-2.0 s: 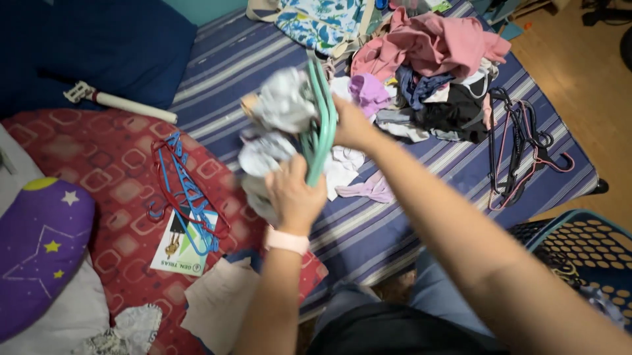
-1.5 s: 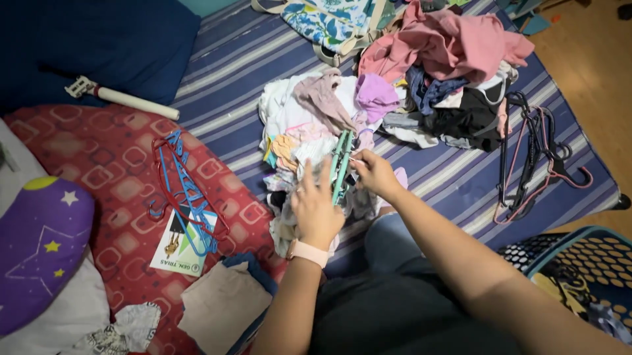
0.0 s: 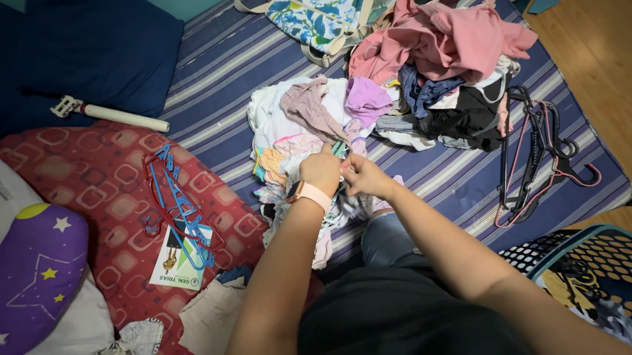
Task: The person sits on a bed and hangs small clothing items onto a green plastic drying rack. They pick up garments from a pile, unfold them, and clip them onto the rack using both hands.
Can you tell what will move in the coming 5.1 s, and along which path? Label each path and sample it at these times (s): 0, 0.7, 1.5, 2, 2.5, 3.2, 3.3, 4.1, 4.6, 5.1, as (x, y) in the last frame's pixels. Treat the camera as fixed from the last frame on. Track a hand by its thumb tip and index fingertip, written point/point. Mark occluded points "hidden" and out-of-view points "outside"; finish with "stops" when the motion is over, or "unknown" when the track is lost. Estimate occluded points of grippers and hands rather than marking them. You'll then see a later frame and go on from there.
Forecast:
green plastic clip drying rack: (338, 158) (334, 163) (308, 213) (309, 217) (315, 215) (336, 243) (355, 259) (389, 209) (375, 208) (334, 214)
white and purple patterned underwear: hidden hidden hidden hidden (363, 196) (323, 128) (335, 133) (389, 139) stops
left hand: (336, 170)/(333, 168) (331, 172)/(328, 170) (331, 197)/(337, 192) (331, 194)/(338, 193) (344, 192)/(348, 191) (308, 217)/(310, 222) (318, 216)/(317, 216) (373, 171)/(373, 169) (362, 164)/(357, 169) (311, 171)/(300, 164)
right hand: (339, 169)/(342, 172) (338, 190)/(331, 181) (333, 194)/(333, 188) (335, 193)/(336, 192) (340, 178)/(342, 174) (326, 146)/(327, 131) (328, 165)/(320, 157) (354, 157)/(342, 156) (352, 163)/(346, 158) (317, 181)/(310, 166)

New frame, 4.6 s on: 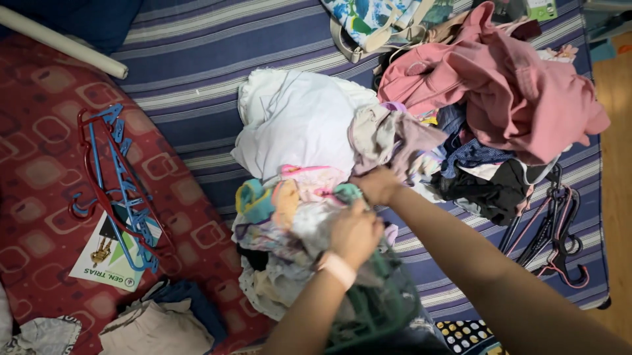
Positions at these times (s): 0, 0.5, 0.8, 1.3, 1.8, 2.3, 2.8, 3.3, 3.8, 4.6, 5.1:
green plastic clip drying rack: (380, 286) (335, 295) (325, 308) (326, 311) (323, 316) outside outside (259, 283) (295, 235) (219, 268) (198, 258)
dusty mauve garment: (393, 138) (393, 138) (393, 138) (393, 138) (376, 203) (434, 123) (377, 69) stops
pale underwear with bright pink trim: (314, 181) (294, 180) (287, 197) (282, 196) (280, 203) (121, 278) outside (166, 194) (222, 179) (166, 212) (150, 222)
left hand: (381, 220)/(371, 222) (322, 228)/(309, 211) (304, 242)/(303, 234) (303, 240)/(303, 236) (307, 254)/(300, 241) outside (189, 323)/outside (266, 276)/(255, 257) (311, 276)/(284, 244) (225, 255)/(237, 238) (213, 245)/(212, 237)
right hand: (360, 196)/(354, 186) (321, 232)/(318, 208) (313, 242)/(325, 233) (310, 260)/(315, 256) (406, 159)/(401, 147) (549, 38)/(548, 27) (260, 281)/(242, 264) (281, 270)/(278, 259) (322, 237)/(323, 232) (244, 260)/(243, 248) (223, 266)/(225, 239)

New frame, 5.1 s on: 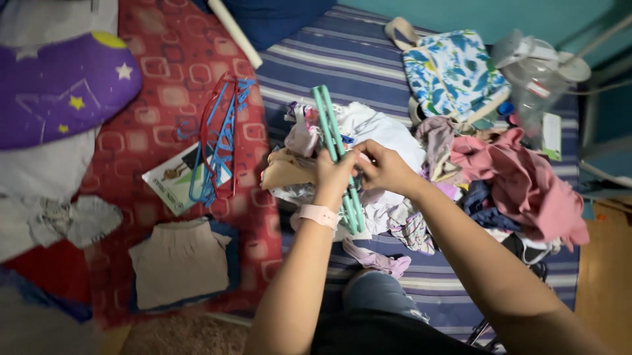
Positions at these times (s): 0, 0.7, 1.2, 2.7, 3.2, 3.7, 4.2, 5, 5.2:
green plastic clip drying rack: (338, 158) (341, 151) (337, 162) (351, 192) (356, 201) (352, 199) (356, 206) (353, 212) (351, 210)
large white garment: (385, 136) (385, 150) (428, 162) (472, 184) stops
pale underwear with bright pink trim: (303, 136) (300, 122) (296, 136) (317, 166) (323, 169) (321, 171) (322, 178) (321, 183) (319, 183)
pale pink underwear: hidden hidden hidden (386, 231) (406, 241) (390, 217) (383, 227) (389, 201) (389, 203)
left hand: (356, 151)/(352, 150) (360, 155)/(350, 153) (358, 160)/(352, 154) (364, 178)/(360, 178) (370, 188)/(370, 187) (368, 179)/(367, 179) (369, 189)/(368, 192) stops
right hand: (354, 165)/(356, 156) (389, 159)/(409, 137) (441, 163)/(444, 126) (369, 190)/(368, 183) (374, 207)/(377, 198) (376, 201)/(384, 195) (375, 203)/(381, 201) (380, 216)/(373, 211) (377, 217)/(372, 208)

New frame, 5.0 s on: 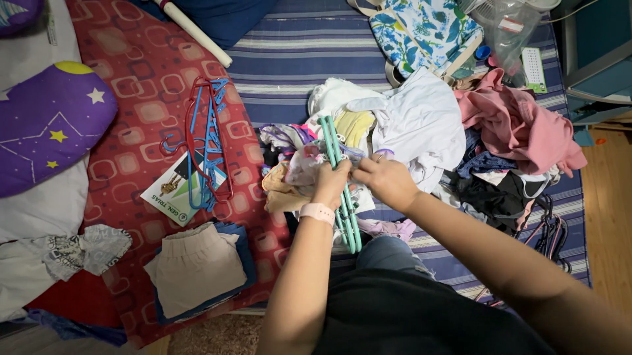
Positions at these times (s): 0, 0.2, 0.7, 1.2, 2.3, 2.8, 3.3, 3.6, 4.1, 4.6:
green plastic clip drying rack: (341, 184) (338, 183) (336, 179) (347, 185) (345, 188) (334, 193) (319, 183) (294, 151) (289, 167) (290, 113)
pale underwear with bright pink trim: (304, 165) (303, 165) (302, 160) (310, 165) (366, 148) (354, 152) (365, 176) (345, 171) (329, 175) (339, 142)
pale pink underwear: (367, 163) (368, 166) (377, 204) (385, 198) (442, 230) stops
left hand: (349, 162)/(350, 165) (349, 161)/(349, 164) (346, 160)/(346, 163) (361, 166)/(360, 161) (373, 201)/(385, 184) (364, 211)/(367, 198) (350, 186)/(345, 188) (326, 151)/(316, 159) (301, 178)/(291, 171) (319, 137)/(317, 125)
right hand: (364, 180)/(357, 177) (361, 182)/(355, 175) (349, 171)/(357, 166) (368, 160)/(369, 153) (409, 190)/(409, 181) (398, 207)/(361, 190) (380, 195)/(352, 180) (345, 169)/(341, 171) (325, 169)/(323, 169) (332, 139)/(330, 130)

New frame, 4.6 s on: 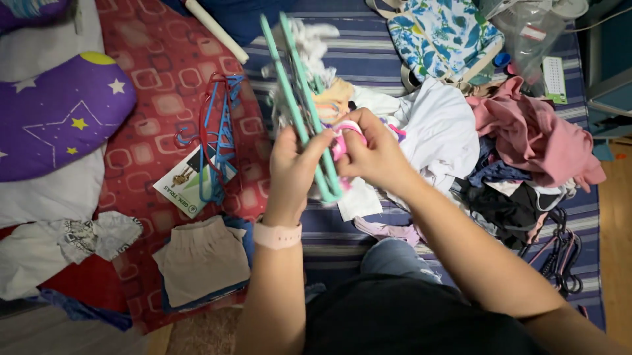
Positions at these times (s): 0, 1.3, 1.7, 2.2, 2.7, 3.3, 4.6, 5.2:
green plastic clip drying rack: (299, 108) (324, 132) (317, 115) (333, 147) (335, 160) (330, 168) (351, 116) (332, 145)
pale underwear with bright pink trim: (347, 140) (395, 191) (432, 201) (438, 223) stops
small white garment: hidden hidden hidden (374, 167) (367, 187) (362, 192) (451, 264) (451, 264)
left hand: (327, 133)/(325, 122) (345, 152)/(337, 140) (332, 156)/(325, 141) (343, 184)/(326, 169) (356, 142)/(328, 132) (349, 156)/(347, 158) (362, 159)/(349, 153) (353, 157)/(332, 129)
right hand: (340, 136)/(338, 128) (362, 168)/(357, 162) (409, 184)/(402, 164) (359, 134)/(363, 127) (361, 155)/(361, 150) (355, 162)/(356, 165) (364, 128)/(372, 123) (356, 152)/(359, 152)

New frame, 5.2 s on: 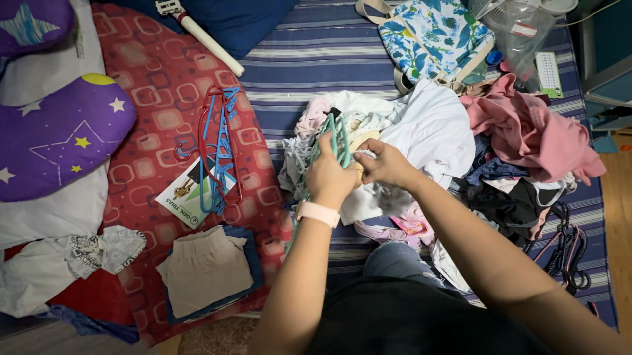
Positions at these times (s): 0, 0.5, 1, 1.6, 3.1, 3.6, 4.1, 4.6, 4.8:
green plastic clip drying rack: (331, 153) (339, 149) (337, 177) (341, 193) (334, 188) (331, 195) (318, 169) (313, 174) (314, 174)
left hand: (352, 164)/(331, 137) (358, 166)/(354, 140) (344, 147)/(329, 147) (350, 158)/(335, 171) (348, 189)/(349, 190) (352, 193)/(322, 182) (336, 198)/(332, 194) (334, 201)/(331, 196) (334, 203)/(331, 197)
right hand: (355, 159)/(358, 158) (362, 160)/(360, 163) (363, 166)/(363, 162) (364, 172)/(363, 172) (349, 194)/(355, 190) (349, 183)/(348, 180) (353, 209)/(342, 194) (351, 209)/(335, 194) (355, 208)/(336, 194)

